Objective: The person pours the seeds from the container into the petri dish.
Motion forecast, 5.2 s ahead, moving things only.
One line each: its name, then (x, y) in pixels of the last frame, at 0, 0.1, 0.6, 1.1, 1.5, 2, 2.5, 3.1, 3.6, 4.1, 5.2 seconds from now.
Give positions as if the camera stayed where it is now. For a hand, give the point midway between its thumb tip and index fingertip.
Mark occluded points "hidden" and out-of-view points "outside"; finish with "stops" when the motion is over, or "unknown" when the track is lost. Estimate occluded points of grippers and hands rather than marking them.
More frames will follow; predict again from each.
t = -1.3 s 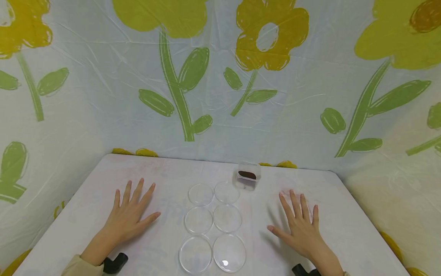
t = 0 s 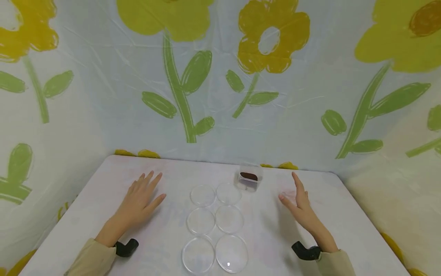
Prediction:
clear plastic seed container: (249, 178) (249, 178) (249, 178) (249, 178) (249, 178) (250, 176) (251, 175) (251, 170) (248, 167) (240, 167) (230, 171)
left hand: (170, 185) (171, 182) (187, 174) (199, 174) (203, 180) (205, 185) (206, 188) stops
right hand: (293, 184) (296, 179) (288, 166) (276, 167) (268, 170) (261, 172) (260, 171) (261, 168) (258, 166) (250, 166) (238, 169)

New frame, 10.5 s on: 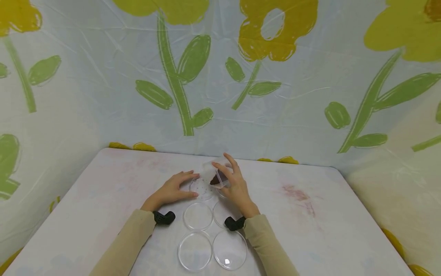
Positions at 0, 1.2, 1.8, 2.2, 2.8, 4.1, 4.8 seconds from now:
clear plastic seed container: (214, 175) (214, 175) (213, 175) (213, 175) (213, 175) (247, 161) (256, 166)
right hand: (221, 175) (221, 175) (221, 175) (221, 175) (222, 175) (258, 159) (268, 164)

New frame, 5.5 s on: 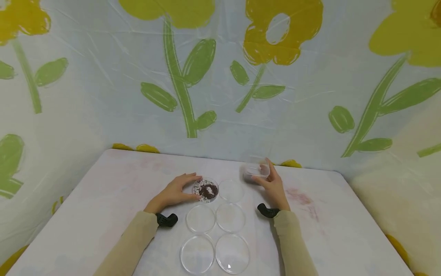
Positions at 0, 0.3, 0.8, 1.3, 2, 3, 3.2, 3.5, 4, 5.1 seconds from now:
right hand: (268, 168) (267, 167) (275, 168) (281, 172) (249, 186) (244, 190) (244, 190) (245, 190) (245, 189) (242, 186)

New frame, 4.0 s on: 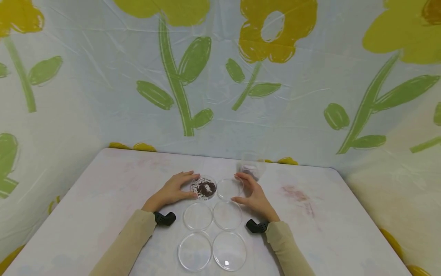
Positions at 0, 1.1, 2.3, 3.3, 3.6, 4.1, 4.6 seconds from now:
clear petri dish lid: (229, 189) (230, 188) (231, 181) (216, 179) (212, 179) (205, 183) (202, 185)
right hand: (242, 187) (238, 183) (234, 176) (219, 176) (214, 177) (208, 181) (205, 184)

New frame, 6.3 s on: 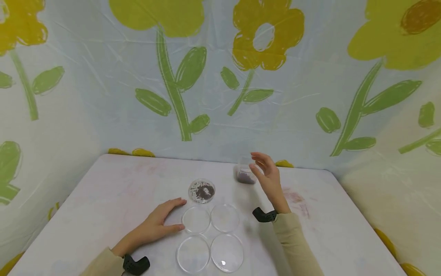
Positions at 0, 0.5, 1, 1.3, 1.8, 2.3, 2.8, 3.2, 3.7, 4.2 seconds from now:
clear plastic seed container: (246, 172) (246, 172) (249, 171) (249, 171) (246, 173) (245, 167) (233, 170) (225, 176) (217, 187) (212, 192)
left hand: (191, 213) (196, 215) (198, 215) (198, 216) stops
right hand: (258, 160) (271, 166) (260, 168) (258, 169) (256, 171) (254, 166) (241, 170) (233, 176) (225, 184) (223, 189)

